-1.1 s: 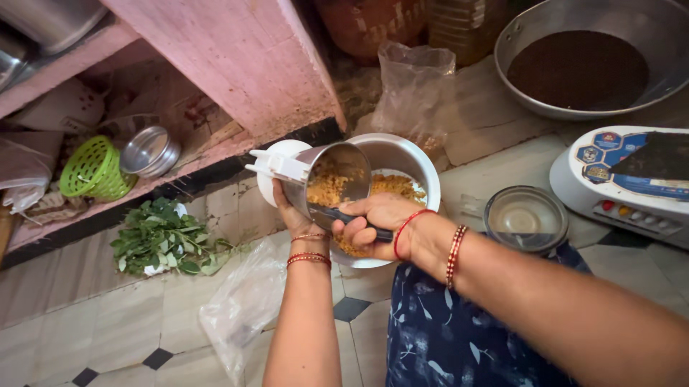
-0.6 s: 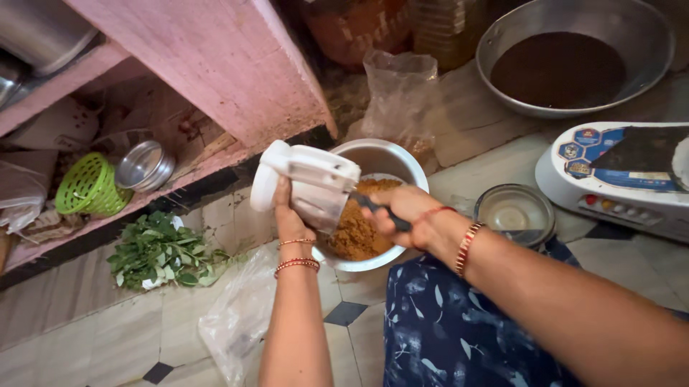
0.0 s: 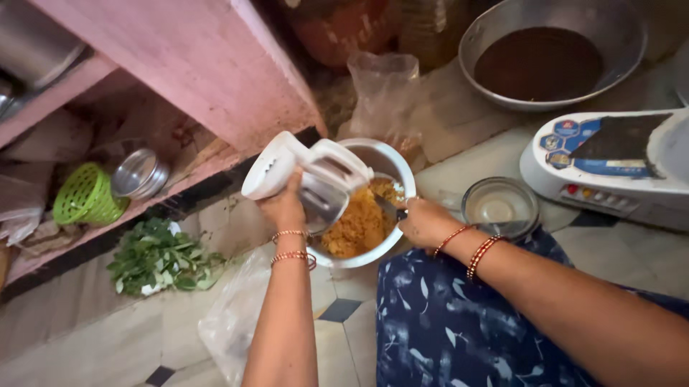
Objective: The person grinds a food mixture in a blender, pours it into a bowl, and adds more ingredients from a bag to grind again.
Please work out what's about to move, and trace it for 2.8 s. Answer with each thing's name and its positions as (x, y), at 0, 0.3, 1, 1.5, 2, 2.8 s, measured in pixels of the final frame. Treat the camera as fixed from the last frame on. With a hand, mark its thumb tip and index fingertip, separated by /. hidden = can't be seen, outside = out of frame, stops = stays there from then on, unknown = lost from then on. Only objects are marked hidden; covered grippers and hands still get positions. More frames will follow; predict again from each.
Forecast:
steel blender jar with white base and handle: (305, 187) (285, 185) (279, 184) (285, 181) (279, 188) (287, 169)
black-handled knife: (394, 211) (344, 184) (326, 167) (290, 219) (322, 174) (320, 235)
left hand: (299, 176)/(272, 169) (251, 171)/(271, 163) (243, 191)/(272, 171) (242, 191)/(267, 174) (235, 185)/(257, 164) (260, 162)/(258, 158)
right hand: (402, 227)/(396, 209) (373, 192)/(338, 185) (323, 164)/(316, 164) (315, 224)/(307, 222) (337, 180)/(327, 171) (323, 247)/(316, 226)

